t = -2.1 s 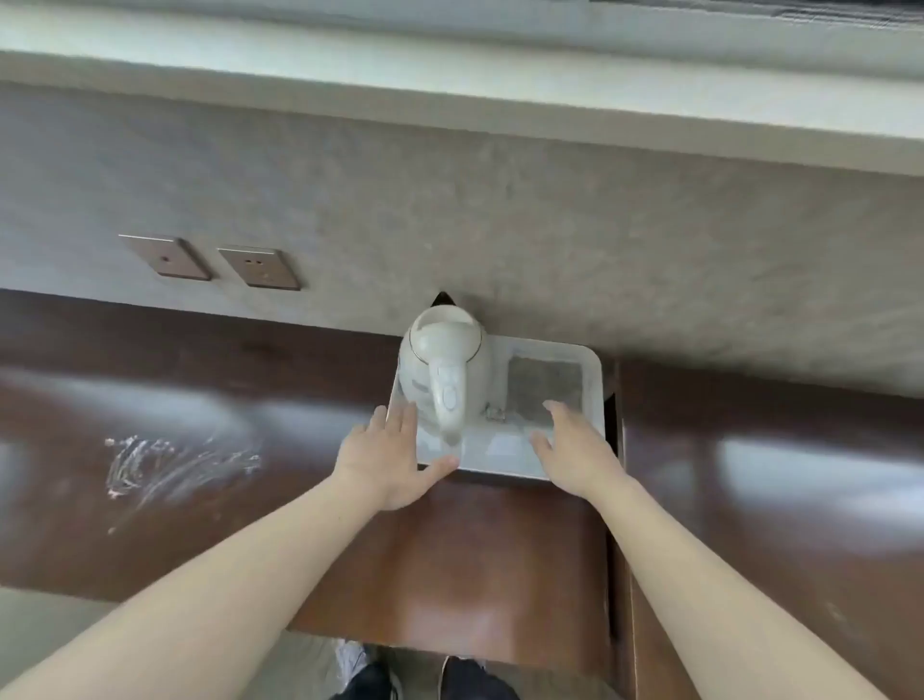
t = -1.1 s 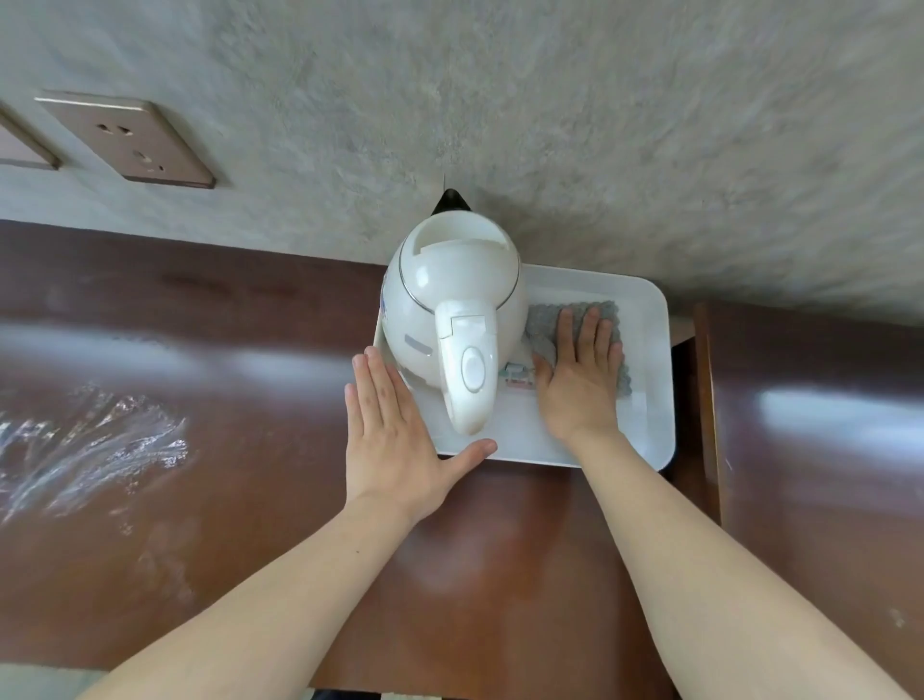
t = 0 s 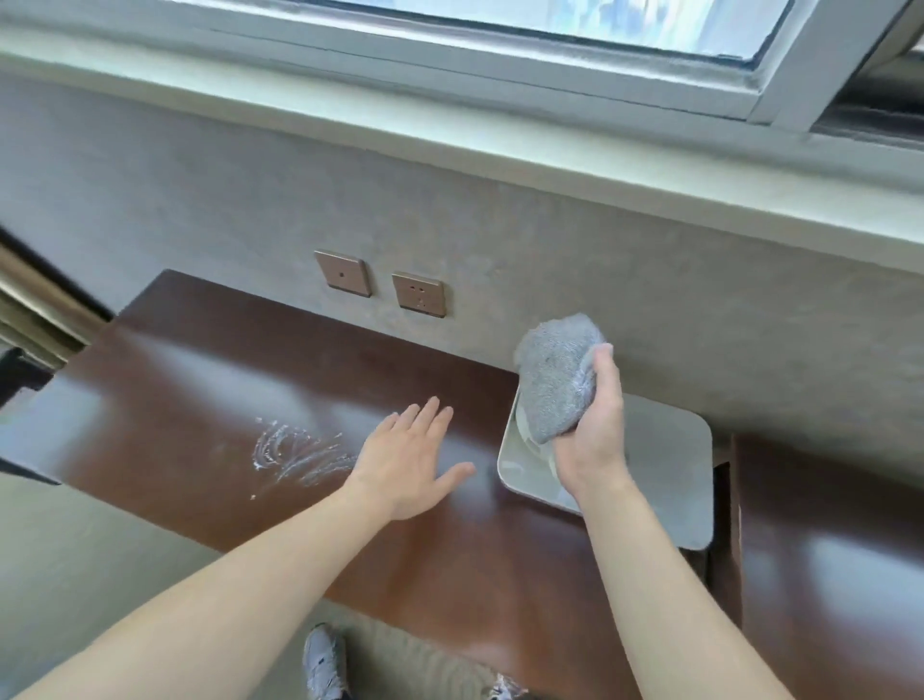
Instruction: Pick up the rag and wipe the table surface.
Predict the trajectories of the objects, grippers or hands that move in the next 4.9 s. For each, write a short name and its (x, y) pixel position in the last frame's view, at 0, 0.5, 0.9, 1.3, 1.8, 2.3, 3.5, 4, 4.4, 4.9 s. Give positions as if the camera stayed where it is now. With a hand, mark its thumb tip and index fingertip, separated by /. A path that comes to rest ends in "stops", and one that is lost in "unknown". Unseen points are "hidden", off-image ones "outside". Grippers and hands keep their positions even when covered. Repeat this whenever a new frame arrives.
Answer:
grey cleaning rag: (556, 375) (342, 435) (358, 469) (366, 451) (374, 433) (315, 469) (341, 407) (256, 492) (361, 405) (353, 379)
left hand: (471, 461)/(447, 400) (231, 458)/(245, 416) (233, 464)/(231, 418) (247, 451)/(234, 414) stops
right hand: (595, 346)/(556, 340) (376, 414)/(356, 415) (393, 461)/(367, 453) unknown

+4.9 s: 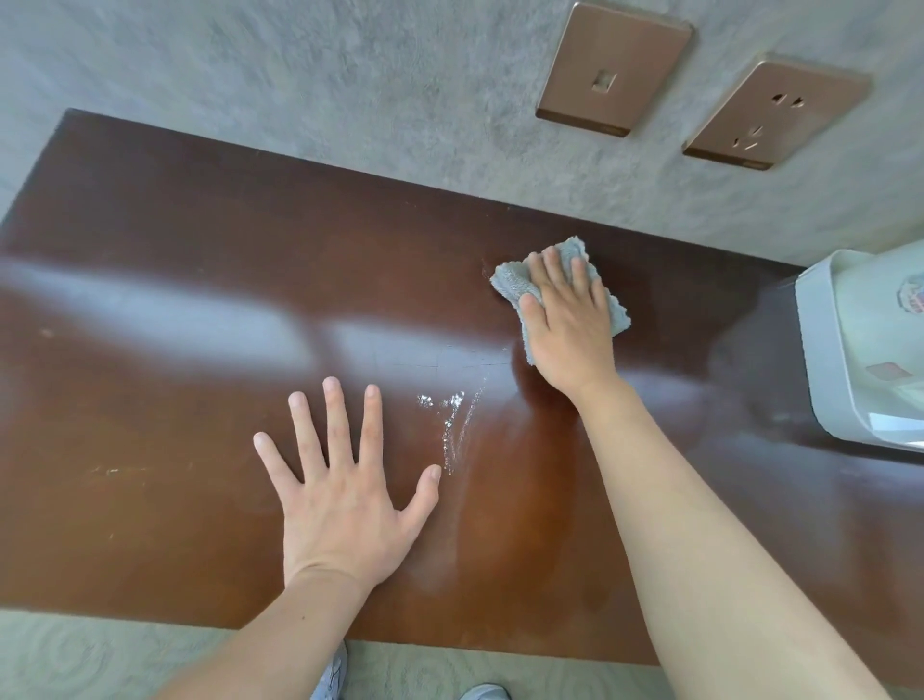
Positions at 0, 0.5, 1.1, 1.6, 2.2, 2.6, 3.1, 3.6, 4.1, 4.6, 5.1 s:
grey cleaning rag: (560, 300) (579, 441) (525, 269) (488, 405) (532, 370) (470, 260) (498, 486) (465, 297) (427, 355) (474, 394) (514, 500)
left hand: (422, 468)/(359, 398) (419, 466)/(357, 399) (418, 462)/(360, 395) (408, 450)/(355, 389) (393, 445)/(341, 392) (395, 448)/(342, 395) (393, 447)/(343, 393) (392, 448)/(341, 393) (390, 448)/(341, 394) (380, 449)/(342, 393) (342, 443)/(334, 391)
right hand: (532, 292)/(537, 253) (570, 438)/(541, 400) (505, 256)/(495, 227) (469, 413)/(435, 374) (513, 368)/(505, 317) (444, 257)/(440, 217) (469, 525)/(464, 453) (425, 306)/(445, 258) (408, 401)/(387, 346) (440, 420)/(435, 362) (482, 511)/(488, 447)

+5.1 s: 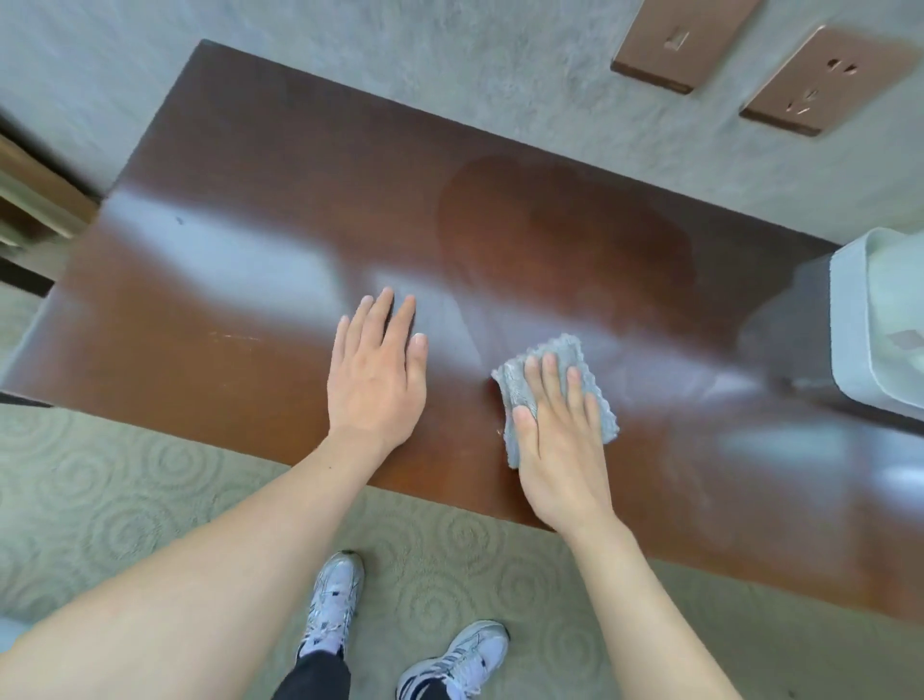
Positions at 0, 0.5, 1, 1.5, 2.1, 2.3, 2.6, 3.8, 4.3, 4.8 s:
grey cleaning rag: (554, 400) (517, 315) (508, 353) (512, 248) (467, 398) (503, 273) (503, 252) (449, 425) (587, 450) (670, 482)
left hand: (416, 332)/(408, 296) (421, 340)/(396, 278) (420, 337)/(394, 275) (399, 325)/(388, 274) (398, 327)/(383, 275) (399, 329)/(383, 275) (403, 324)/(388, 272) (397, 329)/(384, 275) (407, 360)/(399, 305) (587, 410)/(578, 345)
right hand: (526, 406)/(535, 355) (478, 322)/(512, 278) (466, 374)/(500, 330) (475, 259)/(496, 226) (424, 424)/(439, 376) (465, 288)/(480, 249) (464, 273)/(477, 235) (400, 459)/(416, 407) (549, 468)/(579, 426) (638, 466)/(694, 460)

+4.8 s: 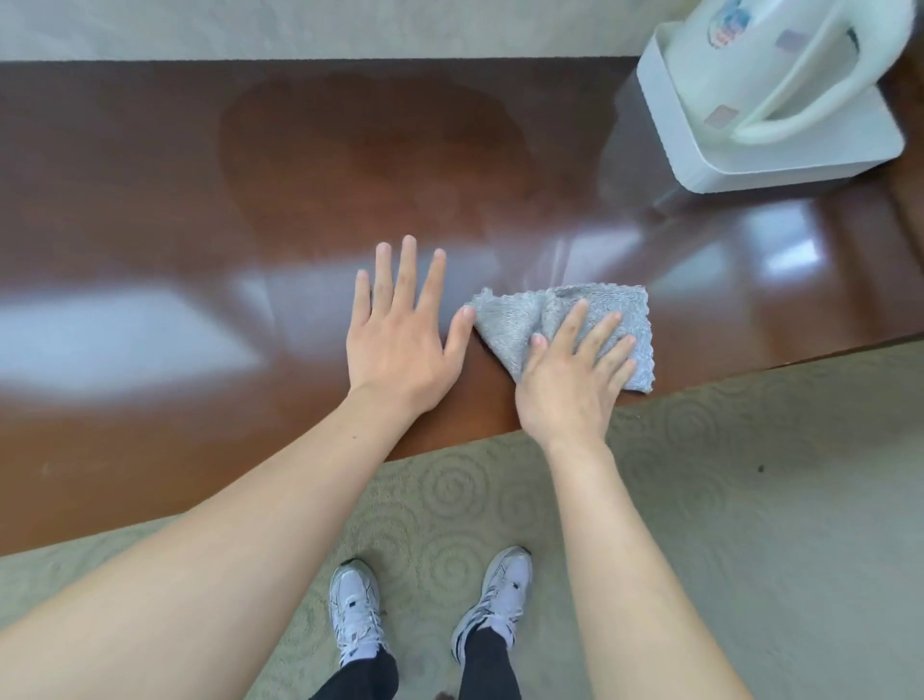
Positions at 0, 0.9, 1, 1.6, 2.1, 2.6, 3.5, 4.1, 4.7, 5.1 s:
grey cleaning rag: (575, 338) (613, 197) (604, 146) (634, 298) (545, 96) (600, 229) (618, 254) (612, 293) (522, 108) (631, 311)
left hand: (464, 304)/(433, 248) (507, 285)/(470, 234) stops
right hand: (541, 338)/(588, 308) (576, 207)/(602, 174) (573, 159)/(595, 129) (597, 323)/(614, 285) (505, 98)/(533, 67) (561, 243)/(583, 209) (587, 274)/(597, 236) (583, 329)/(590, 280) (498, 133)/(499, 96) (606, 340)/(606, 296)

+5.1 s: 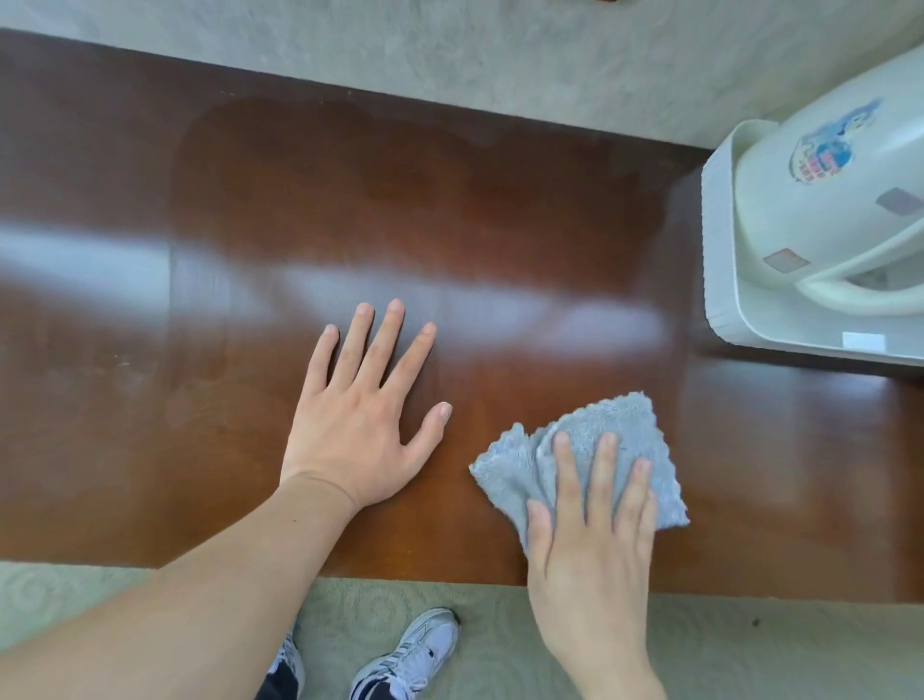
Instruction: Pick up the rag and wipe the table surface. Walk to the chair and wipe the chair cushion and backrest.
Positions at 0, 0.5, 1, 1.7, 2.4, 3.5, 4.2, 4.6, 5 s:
grey cleaning rag: (585, 473) (625, 258) (584, 250) (553, 427) hidden hidden hidden hidden outside
right hand: (539, 500)/(564, 441) (582, 271)/(614, 228) (535, 256)/(571, 213) (530, 452)/(532, 401) unknown

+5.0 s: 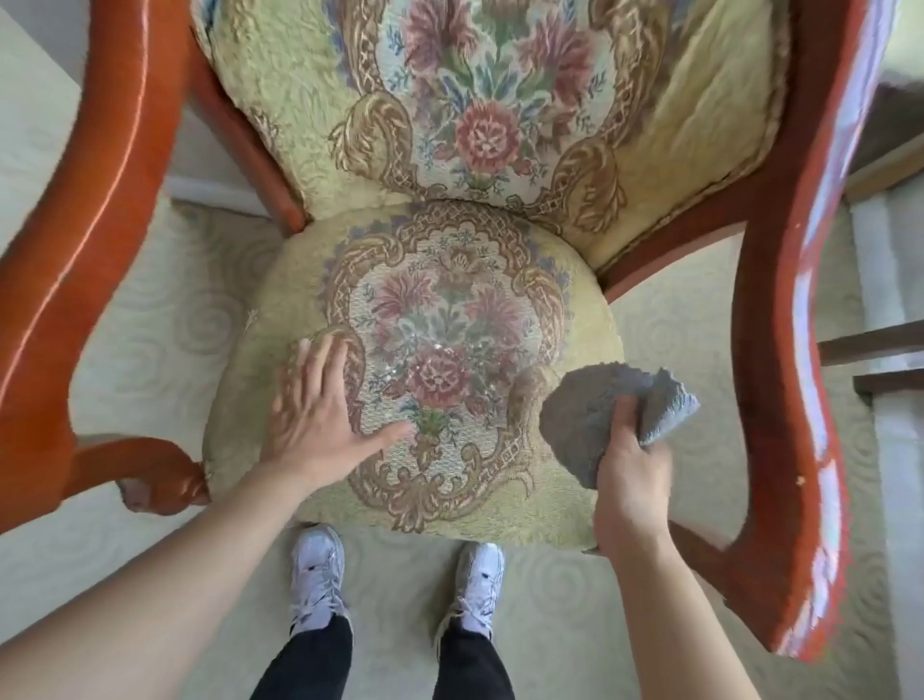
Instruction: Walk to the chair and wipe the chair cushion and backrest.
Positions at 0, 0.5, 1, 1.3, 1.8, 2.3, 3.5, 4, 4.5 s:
grey cleaning rag: (612, 419) (555, 368) (448, 345) (432, 391) (481, 317) (419, 395) (571, 414) (463, 348) (516, 330)
left hand: (411, 422)/(338, 337) (400, 458)/(346, 351) (398, 469)/(345, 349) (392, 481)/(344, 350) (392, 480)/(343, 349) (388, 478)/(344, 349) (393, 484)/(348, 351) (389, 477)/(344, 348) (386, 432)/(345, 318)
right hand: (634, 392)/(621, 400) (526, 371)/(542, 366) (419, 391)/(430, 333) (443, 431)/(423, 419) (450, 337)/(463, 314) (409, 458)/(393, 401) (543, 433)/(580, 402) (462, 397)/(455, 338) (482, 352)/(513, 306)

